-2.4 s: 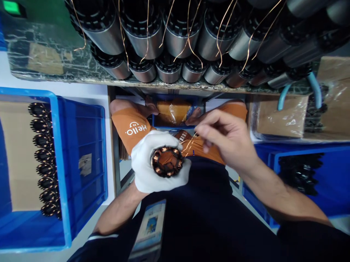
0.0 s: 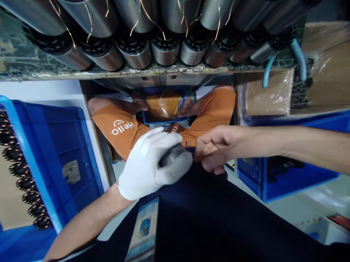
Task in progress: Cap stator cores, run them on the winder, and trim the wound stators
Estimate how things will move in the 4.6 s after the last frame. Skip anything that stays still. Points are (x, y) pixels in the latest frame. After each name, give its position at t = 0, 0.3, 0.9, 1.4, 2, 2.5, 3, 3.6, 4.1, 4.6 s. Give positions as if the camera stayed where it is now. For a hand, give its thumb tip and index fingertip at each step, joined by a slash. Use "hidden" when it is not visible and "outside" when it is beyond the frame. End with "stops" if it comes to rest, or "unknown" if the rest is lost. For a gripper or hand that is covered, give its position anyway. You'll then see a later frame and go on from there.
copper-wound stator: (174, 156) (156, 150) outside outside stops
copper-wound stator: hidden hidden outside hidden (118, 152) (130, 144) (105, 133) (143, 135) (138, 132) (156, 158)
left hand: (181, 155)/(182, 151) (161, 161)/(159, 135) outside unknown
right hand: (198, 151)/(204, 156) (200, 145)/(196, 137) (200, 157)/(188, 149) (187, 157)/(174, 156) (114, 83)/(109, 112) (167, 178)/(163, 177) (172, 169)/(173, 165) (182, 174)/(200, 176) (196, 191)/(220, 189) (153, 139)/(164, 140)

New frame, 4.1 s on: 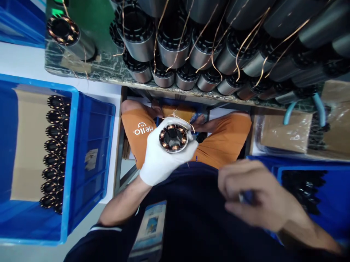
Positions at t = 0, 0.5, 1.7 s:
copper-wound stator: (174, 138) (187, 164) (187, 161)
left hand: (197, 141)/(189, 132) (209, 168)/(195, 145) unknown
right hand: (218, 204)/(241, 207) (192, 147)/(198, 150) (210, 167)/(224, 182)

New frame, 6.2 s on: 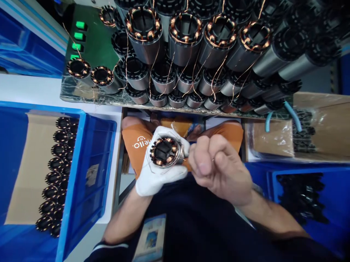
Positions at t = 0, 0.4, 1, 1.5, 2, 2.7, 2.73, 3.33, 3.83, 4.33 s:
copper-wound stator: (165, 151) (172, 145) (177, 140) (183, 151) (188, 160) (185, 167) (184, 168) (194, 166) (198, 172) (214, 170)
right hand: (217, 168)/(213, 186) (194, 172)/(194, 175) (197, 169)/(207, 180) (202, 189)/(216, 194) (192, 151)/(194, 156) (204, 160)/(196, 160) (204, 158)/(194, 156) (203, 176)/(215, 186) (204, 182)/(219, 188) (213, 185)/(222, 186)

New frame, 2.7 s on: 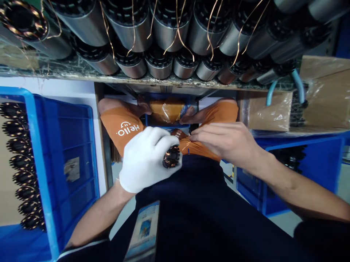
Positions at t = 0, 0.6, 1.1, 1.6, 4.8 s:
copper-wound stator: (171, 156) (172, 157) (183, 165) (192, 160) outside
left hand: (176, 151)/(177, 144) (188, 166)/(188, 155) (190, 171)/(186, 161) (199, 156)/(199, 155) (179, 161)/(163, 132)
right hand: (197, 141)/(186, 140) (196, 163)/(210, 173) (197, 170)/(214, 173) (208, 171)/(218, 170) (163, 129)/(159, 104)

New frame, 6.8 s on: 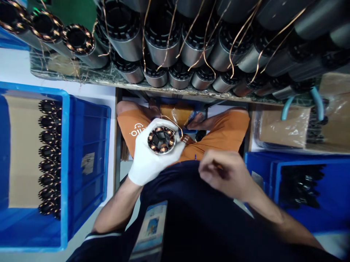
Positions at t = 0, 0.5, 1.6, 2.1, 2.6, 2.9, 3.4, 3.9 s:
copper-wound stator: (162, 140) (177, 167) (187, 177) (197, 169) (209, 170) (207, 165) (206, 169) (193, 147)
left hand: (183, 143)/(178, 130) (194, 168)/(183, 147) (196, 177)/(196, 160) (208, 191)/(195, 167) (208, 166)/(216, 166) (213, 170)/(205, 178) (207, 168)/(213, 159) (204, 152)/(202, 133)
right hand: (194, 177)/(202, 175) (185, 144)/(192, 150) (210, 177)/(222, 187) (210, 165)/(218, 171) (230, 184)/(231, 180) (223, 167)/(246, 176) (220, 172)/(232, 179) (277, 108)/(322, 77)

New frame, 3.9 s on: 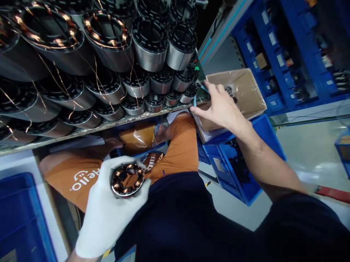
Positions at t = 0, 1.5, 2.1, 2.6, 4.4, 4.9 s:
copper-wound stator: (128, 180) (110, 177) (121, 197) (126, 191) outside outside
cutters with light blue handles: (200, 93) (134, 165) (134, 172) (143, 186) hidden hidden
left hand: (144, 176)/(133, 160) (123, 171)/(110, 167) (133, 226)/(139, 191) (147, 199)/(137, 183) outside outside
right hand: (193, 110)/(206, 82) (128, 171)/(130, 171) (133, 212)/(122, 184) (164, 181)/(132, 183) unknown

